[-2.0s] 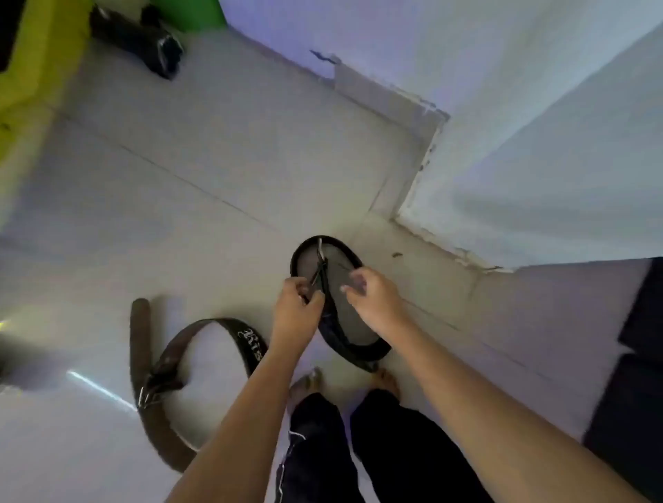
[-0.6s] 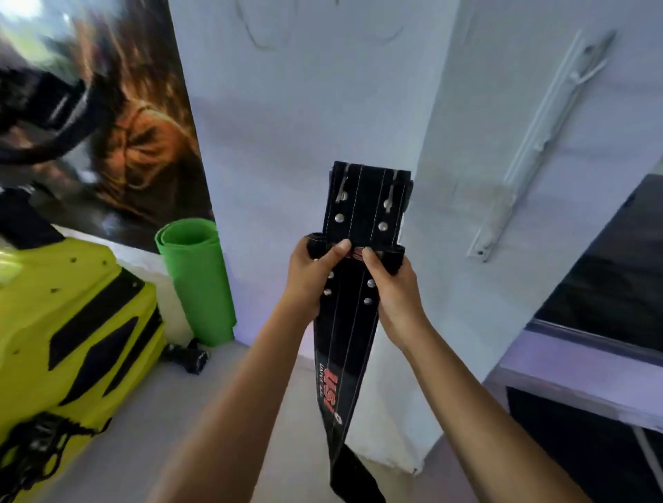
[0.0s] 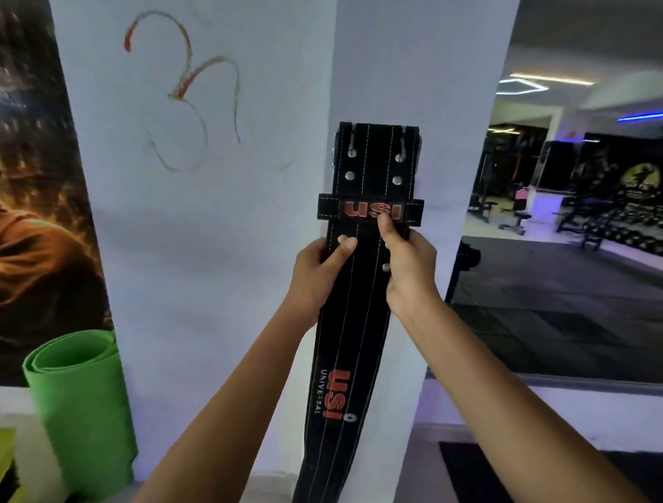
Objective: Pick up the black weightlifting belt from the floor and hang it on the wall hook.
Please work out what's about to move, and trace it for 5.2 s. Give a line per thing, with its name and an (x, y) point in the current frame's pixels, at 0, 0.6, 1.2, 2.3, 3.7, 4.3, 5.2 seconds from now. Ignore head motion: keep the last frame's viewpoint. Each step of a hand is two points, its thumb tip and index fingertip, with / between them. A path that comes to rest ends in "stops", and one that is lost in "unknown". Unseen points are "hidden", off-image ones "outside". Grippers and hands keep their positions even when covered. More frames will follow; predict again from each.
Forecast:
black USI weightlifting belt: (350, 322) (384, 322) (378, 317) (377, 326) (379, 322) (383, 329) (386, 203)
left hand: (354, 241)/(355, 244) (412, 337)/(411, 325) (409, 365)/(408, 346) (436, 194)/(423, 195) (431, 183)/(438, 181) (394, 124)/(419, 141) outside
right hand: (379, 214)/(378, 222) (445, 194)/(451, 206) (466, 197)/(474, 212) (435, 336)/(429, 316) (471, 171)/(481, 163) (463, 187)/(452, 172) outside

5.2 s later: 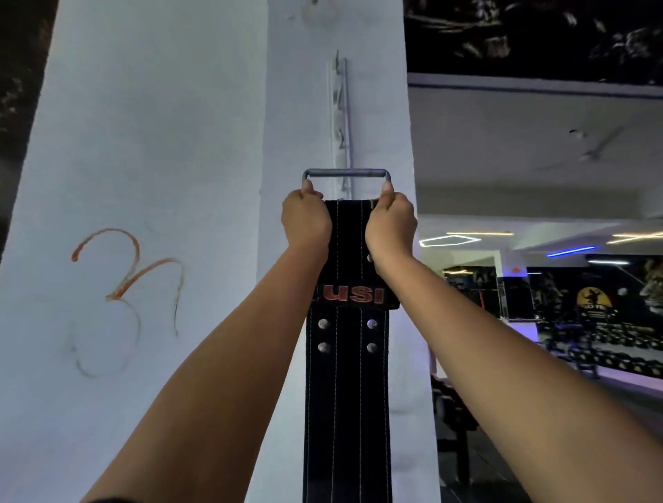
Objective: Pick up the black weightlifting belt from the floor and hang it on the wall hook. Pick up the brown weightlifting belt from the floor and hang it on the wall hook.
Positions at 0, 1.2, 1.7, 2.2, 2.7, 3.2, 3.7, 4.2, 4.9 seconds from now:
black USI weightlifting belt: (348, 384) (352, 394) (352, 471) stops
left hand: (303, 182)/(323, 198) (331, 275)/(320, 258) outside/(248, 489) unknown
right hand: (392, 179)/(375, 204) (364, 252)/(372, 248) outside/(330, 485) unknown

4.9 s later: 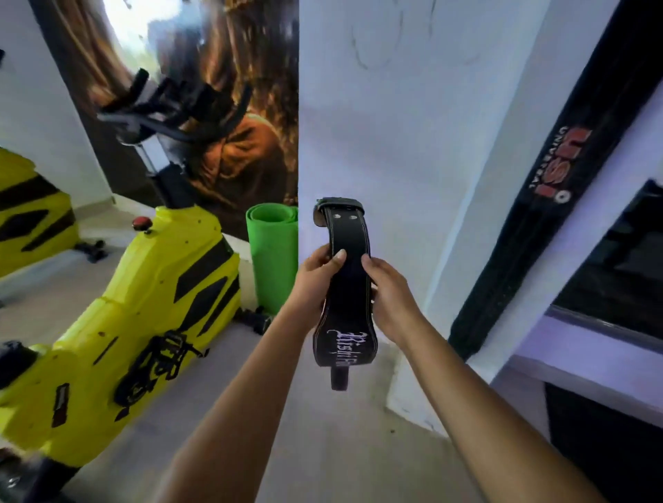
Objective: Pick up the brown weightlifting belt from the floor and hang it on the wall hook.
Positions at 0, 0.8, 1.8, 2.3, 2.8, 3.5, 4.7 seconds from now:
brown-lined Rishi Fitness weightlifting belt: (346, 311) (625, 352) (638, 283) (637, 290) outside outside outside
left hand: (346, 258)/(354, 252) (650, 181)/outside (599, 271)/(589, 262) (593, 303)/(586, 280) outside outside outside
right hand: (359, 259)/(348, 265) (661, 160)/(662, 143) outside outside outside outside outside

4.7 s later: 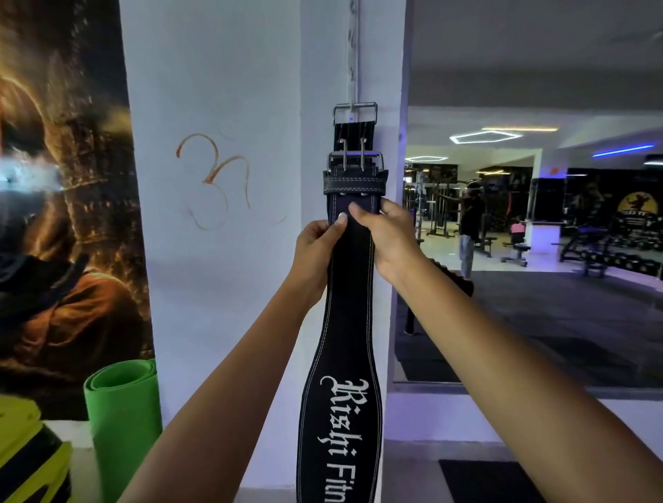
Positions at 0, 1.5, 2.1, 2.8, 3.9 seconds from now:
brown-lined Rishi Fitness weightlifting belt: (344, 368) (329, 269) (352, 190) (347, 186) (339, 214)
left hand: (345, 218)/(344, 228) (313, 144)/(324, 150) (339, 70)/(346, 72) (336, 78)/(334, 92) (335, 158)/(328, 135)
right hand: (347, 209)/(348, 201) (347, 144)/(338, 153) (366, 72)/(363, 84) (369, 79)/(367, 72) (346, 160)/(357, 138)

